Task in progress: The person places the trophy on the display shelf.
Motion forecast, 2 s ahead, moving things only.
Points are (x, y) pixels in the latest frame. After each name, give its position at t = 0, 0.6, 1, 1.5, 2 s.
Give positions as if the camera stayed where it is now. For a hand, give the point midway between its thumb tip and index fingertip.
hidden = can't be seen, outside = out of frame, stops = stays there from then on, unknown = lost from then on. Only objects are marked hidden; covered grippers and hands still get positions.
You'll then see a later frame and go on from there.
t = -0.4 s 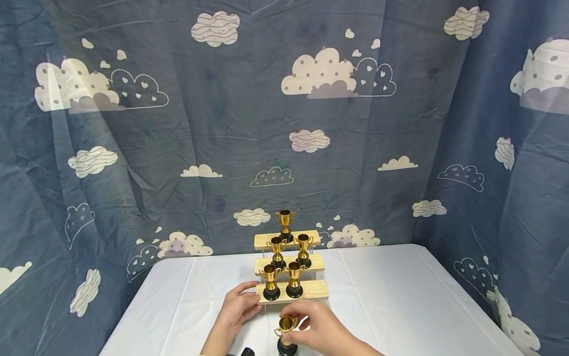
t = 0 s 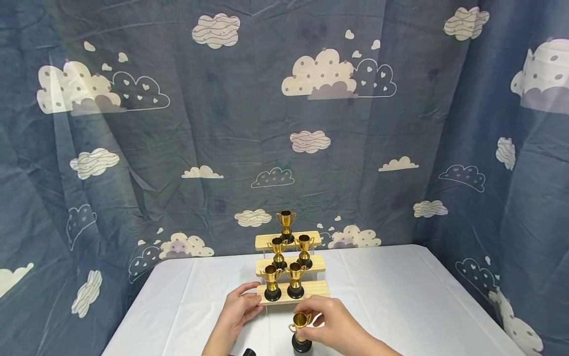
small gold trophy with black base: (301, 333) (316, 315) (322, 302) (326, 288) (323, 280)
right hand: (302, 320) (317, 303) (324, 290) (330, 276) (328, 268)

